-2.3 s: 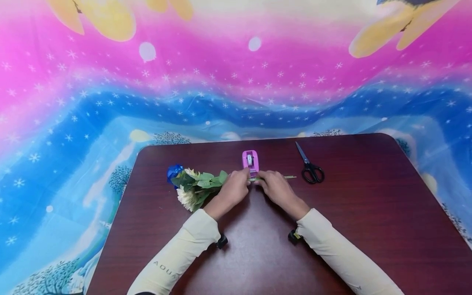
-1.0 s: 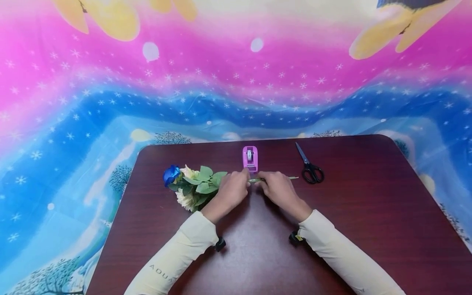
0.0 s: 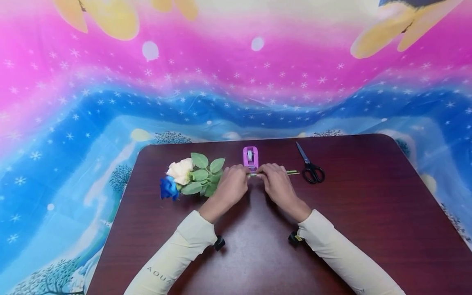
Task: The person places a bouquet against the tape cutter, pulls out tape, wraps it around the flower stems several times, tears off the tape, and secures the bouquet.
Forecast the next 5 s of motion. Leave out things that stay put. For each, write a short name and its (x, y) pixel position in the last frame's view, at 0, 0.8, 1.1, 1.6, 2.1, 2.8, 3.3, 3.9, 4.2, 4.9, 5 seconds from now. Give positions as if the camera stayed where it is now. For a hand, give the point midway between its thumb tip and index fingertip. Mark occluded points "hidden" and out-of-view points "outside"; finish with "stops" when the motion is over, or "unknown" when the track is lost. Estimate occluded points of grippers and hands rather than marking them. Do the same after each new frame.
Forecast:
bouquet of blue and cream flowers: (204, 178) (207, 179) (207, 181) (207, 180) (207, 181) (206, 179) (205, 177) (205, 180) (206, 180) (206, 187) (207, 187)

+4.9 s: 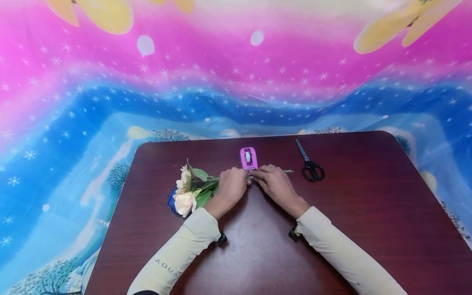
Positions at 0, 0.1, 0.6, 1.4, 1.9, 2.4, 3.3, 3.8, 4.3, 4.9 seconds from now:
bouquet of blue and cream flowers: (205, 185) (205, 185) (206, 183) (206, 181) (207, 181) (208, 172) (233, 119) (232, 121) (224, 129) (218, 142)
left hand: (251, 180) (251, 180) (250, 181) (250, 181) (252, 186) (249, 179) (253, 166) (259, 167) (259, 167) (264, 169)
right hand: (255, 175) (255, 176) (253, 176) (254, 176) (257, 184) (258, 179) (263, 166) (263, 165) (261, 166) (264, 163)

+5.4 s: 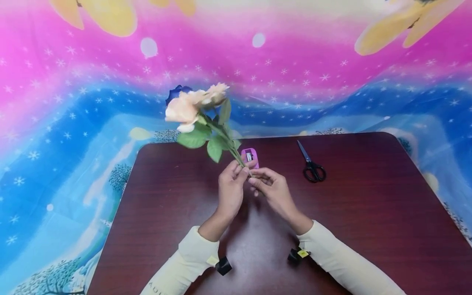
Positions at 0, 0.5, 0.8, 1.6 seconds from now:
bouquet of blue and cream flowers: (223, 134) (222, 153) (223, 160) (221, 176)
left hand: (251, 162) (237, 173) (234, 183) (229, 194)
right hand: (252, 177) (237, 193) (234, 203) (230, 214)

